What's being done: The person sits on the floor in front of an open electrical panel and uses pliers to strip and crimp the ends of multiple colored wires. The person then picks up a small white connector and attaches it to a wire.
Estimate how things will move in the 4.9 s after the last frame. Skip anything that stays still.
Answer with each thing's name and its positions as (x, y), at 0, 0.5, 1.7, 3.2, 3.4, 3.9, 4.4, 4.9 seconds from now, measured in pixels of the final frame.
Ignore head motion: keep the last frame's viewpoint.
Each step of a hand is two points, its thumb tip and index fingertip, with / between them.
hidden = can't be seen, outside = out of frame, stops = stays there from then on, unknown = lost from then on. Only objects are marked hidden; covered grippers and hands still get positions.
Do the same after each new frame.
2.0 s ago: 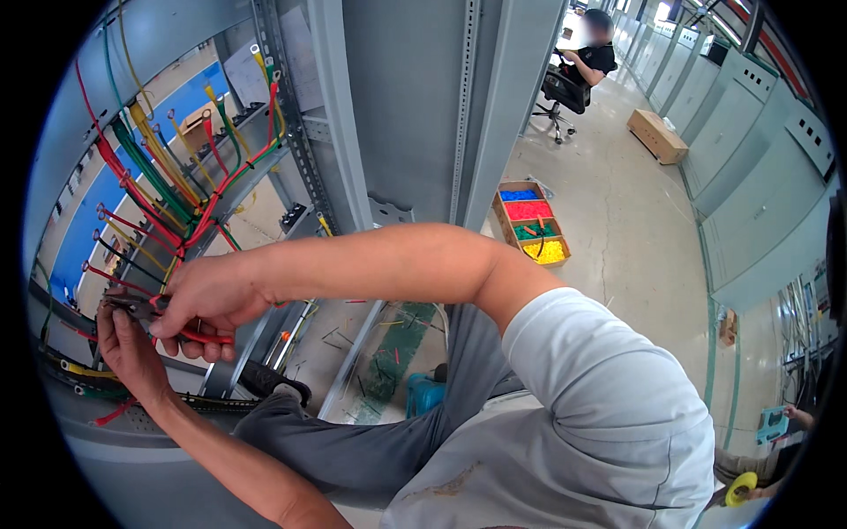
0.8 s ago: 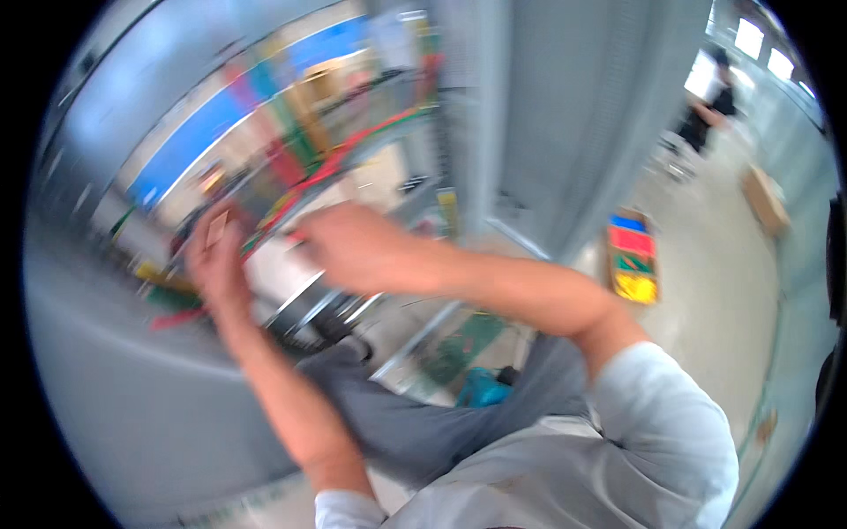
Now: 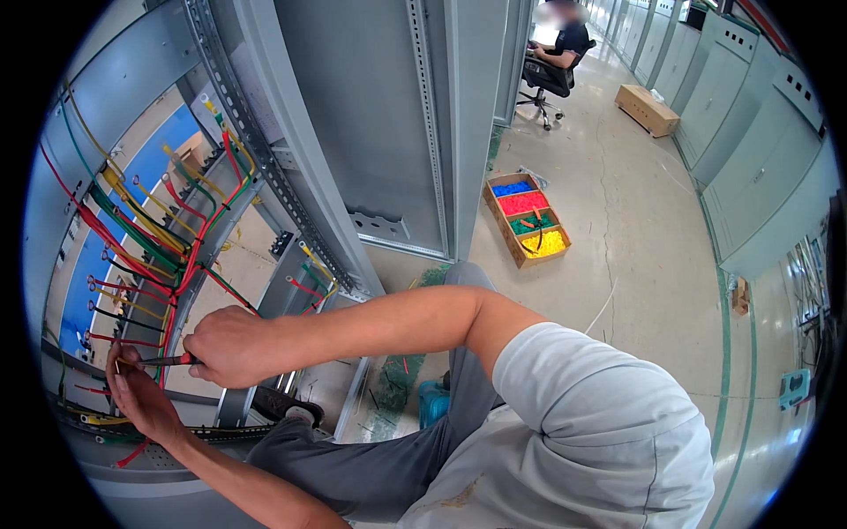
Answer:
thin yellow wire: (122, 369) (123, 370) (135, 359) (142, 366) (141, 363) (139, 368) stops
left hand: (117, 378)/(113, 342) (120, 380)/(117, 345) (139, 377)/(136, 333) (142, 358)/(140, 337) (142, 356)/(139, 336) (140, 360)/(135, 338) stops

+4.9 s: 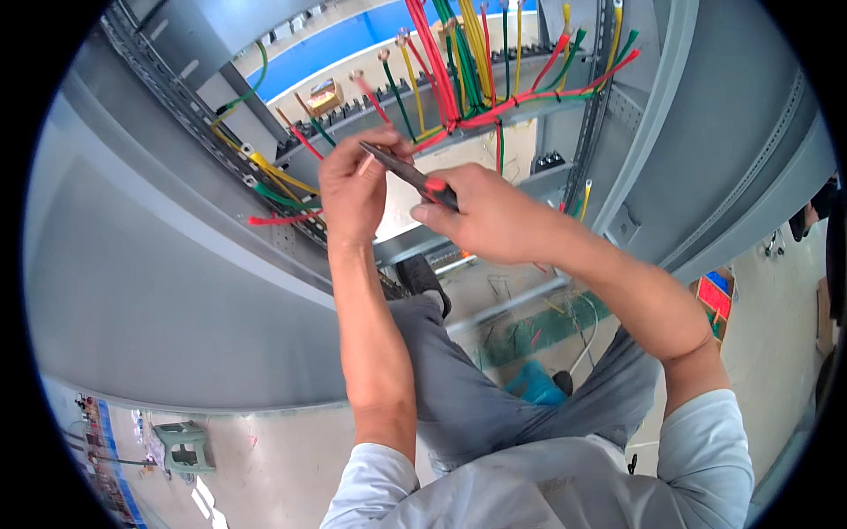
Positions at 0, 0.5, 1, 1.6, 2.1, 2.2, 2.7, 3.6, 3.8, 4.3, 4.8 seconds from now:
red and black needle-nose pliers: (429, 185) (418, 190) (412, 189) (334, 211) (362, 209) (386, 196) (400, 127) (395, 127) (389, 143) (360, 209) (358, 182)
thin yellow wire: (365, 163) (359, 164) (354, 168) hidden hidden hidden hidden hidden hidden (333, 163) (330, 141)
left hand: (379, 155)/(389, 133) (376, 155)/(385, 130) (375, 161)/(382, 138) (282, 189)/(285, 169) (311, 179)/(310, 151) (338, 169)/(337, 136) (346, 137)/(351, 113) (346, 132)/(344, 106) (339, 141)/(341, 117) (337, 172)/(336, 139) (327, 153)/(332, 129)
right hand: (417, 212)/(441, 213) (404, 213)/(431, 231) (397, 213)/(428, 235) (337, 249)/(365, 266) (338, 242)/(357, 265) (371, 231)/(384, 243) (445, 140)/(422, 89) (422, 145)/(421, 127) (395, 176)/(410, 165) (351, 240)/(374, 256) (346, 199)/(353, 233)

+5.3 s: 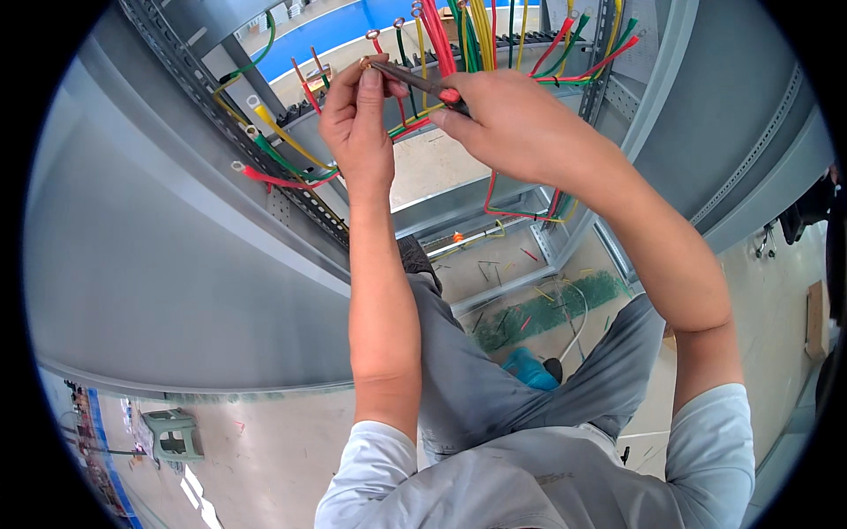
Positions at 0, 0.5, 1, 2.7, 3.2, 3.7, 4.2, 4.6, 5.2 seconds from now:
red and black needle-nose pliers: (441, 93) (418, 88) (460, 144) (423, 47) (383, 47) (374, 42) (541, 178) (551, 336) (539, 304)
thin yellow wire: (368, 67) (370, 75) (361, 106) (364, 108) (359, 123) (350, 67) (340, 64) (345, 60) (363, 84)
left hand: (373, 73)/(383, 57) (371, 78)/(383, 62) (344, 64)/(354, 53) (366, 91)/(370, 71) (360, 89)/(369, 68) (363, 71)/(370, 57) (351, 67)/(355, 53) (350, 66)/(357, 51) (334, 113)/(314, 100)
right hand: (443, 117)/(469, 115) (429, 116)/(441, 116) (446, 161)/(445, 179) (447, 59)/(409, 22) (415, 33)/(362, 11) (441, 34)/(450, 27) (529, 206)/(529, 203) (543, 341)/(542, 346) (535, 315)/(533, 311)

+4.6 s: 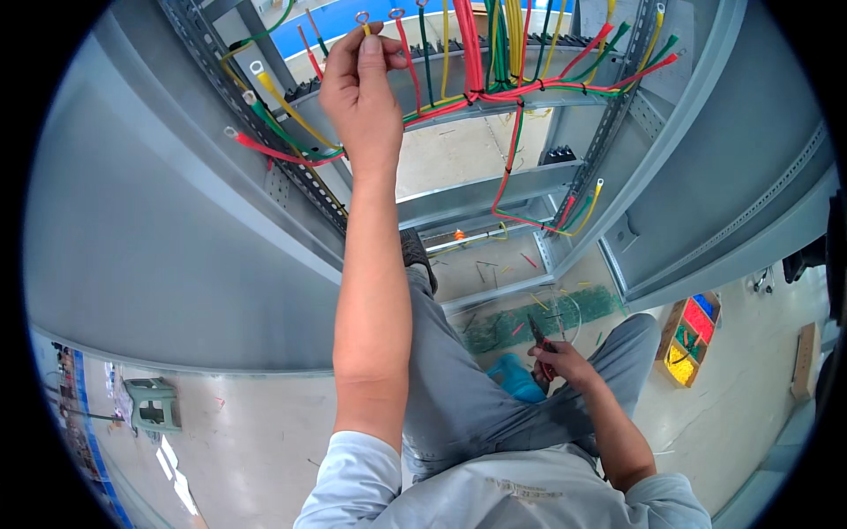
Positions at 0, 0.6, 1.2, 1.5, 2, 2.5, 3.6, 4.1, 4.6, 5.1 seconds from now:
red and black needle-nose pliers: (544, 348) (537, 314) (425, 160) (418, 142) (454, 161) (477, 136) (438, 156) (442, 165) (487, 128) (470, 63)
thin yellow wire: (368, 32) (379, 50) stops
thin green wire: (324, 49) (324, 49) (360, 84) (357, 93) (361, 130) (390, 109) (364, 113) (374, 122) (364, 64) (400, 52)
left hand: (371, 40)/(381, 26) (348, 87)/(328, 72) (363, 88)/(369, 64) (365, 102)/(376, 74) (413, 130)/(412, 111) (436, 118)/(431, 83) (363, 129)/(397, 92) (381, 129)/(403, 111) (367, 75)/(382, 47) (404, 62)/(410, 36)
right hand: (535, 352)/(533, 357) (532, 325)/(530, 321) (422, 180)/(408, 200) (419, 157)/(403, 191) (432, 198)/(451, 227) (473, 160)/(486, 150) (416, 187)/(442, 207) (416, 206)/(449, 228) (462, 149)/(469, 155) (509, 83)/(512, 67)

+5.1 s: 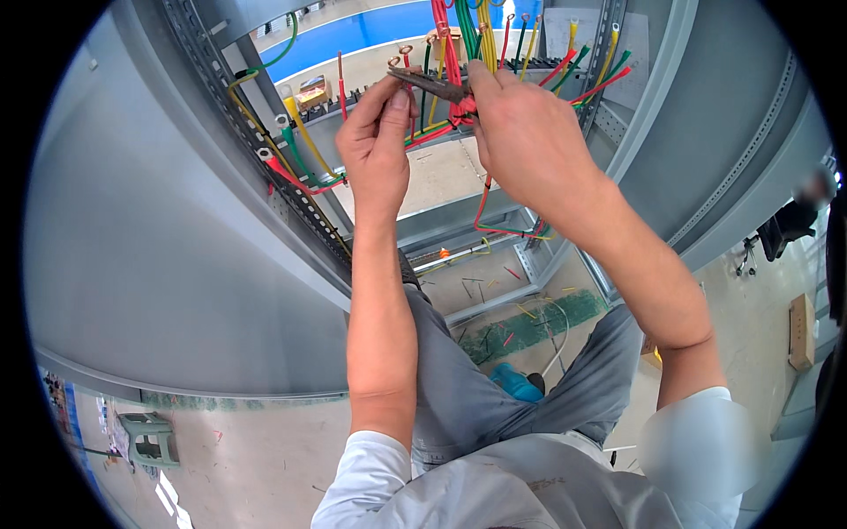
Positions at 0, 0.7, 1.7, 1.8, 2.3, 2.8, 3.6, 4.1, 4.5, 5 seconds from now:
red and black needle-nose pliers: (458, 97) (452, 106) (412, 139) (442, 166) (507, 354) (474, 203) (439, 110) (427, 130) (466, 237) (417, 118)
thin green wire: (402, 89) (391, 93) (354, 119) (355, 130) (361, 127) (369, 131) (383, 93) (362, 125) (364, 134) (371, 140)
left hand: (403, 96)/(406, 74) (389, 102)/(395, 79) (336, 103)/(341, 87) (333, 103)/(336, 85) (335, 96)/(348, 82) (348, 106)/(360, 88) (383, 101)/(386, 81) (347, 101)/(355, 84) (331, 94)/(343, 80) (341, 104)/(354, 88)
right hand: (490, 112)/(491, 98) (450, 136)/(461, 127) (394, 149)/(386, 171) (426, 177)/(418, 191) (500, 362)/(493, 353) (479, 213)/(475, 184) (453, 134)/(453, 120) (416, 162)/(420, 166) (460, 254)/(451, 259) (445, 139)/(442, 130)

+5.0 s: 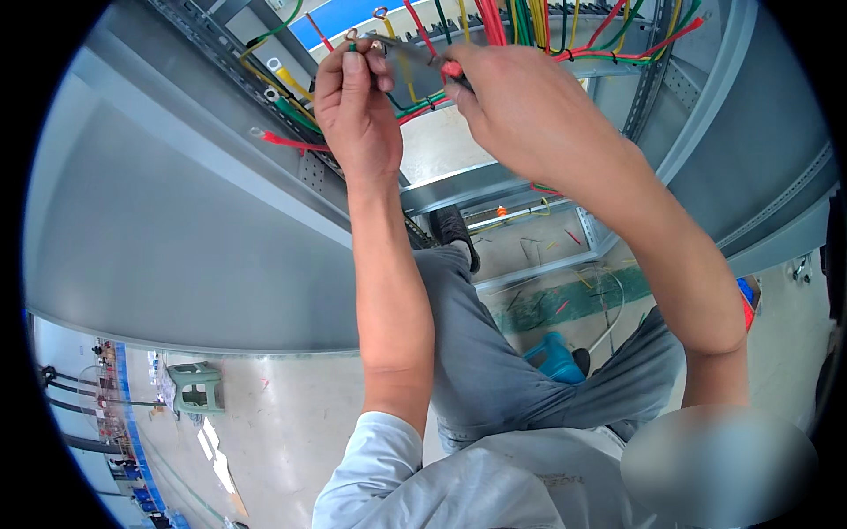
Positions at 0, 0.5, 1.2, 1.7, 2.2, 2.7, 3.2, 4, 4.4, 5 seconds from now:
red and black needle-nose pliers: (442, 67) (434, 53) (424, 42) (443, 44) (439, 53) (422, 71) (422, 57) (581, 312) (566, 329) (559, 315)
thin green wire: (389, 97) (374, 51) (366, 44) (379, 79) (375, 43) (380, 60) (384, 76) stops
left hand: (348, 60)/(363, 40) (364, 60)/(380, 43) (359, 53)/(375, 35) (358, 50)/(366, 25) (371, 53)/(378, 26) (363, 61)/(368, 32) (353, 53)/(363, 30) (350, 59)/(357, 44) (361, 65)/(338, 56) (372, 68)/(360, 58)
right hand: (477, 91)/(475, 81) (463, 77)/(460, 70) (462, 58)/(451, 28) (474, 62)/(483, 57) (481, 79)/(479, 76) (422, 120)/(444, 104) (414, 98)/(441, 90) (570, 324)/(561, 314) (558, 336)/(558, 344) (551, 326)/(553, 332)

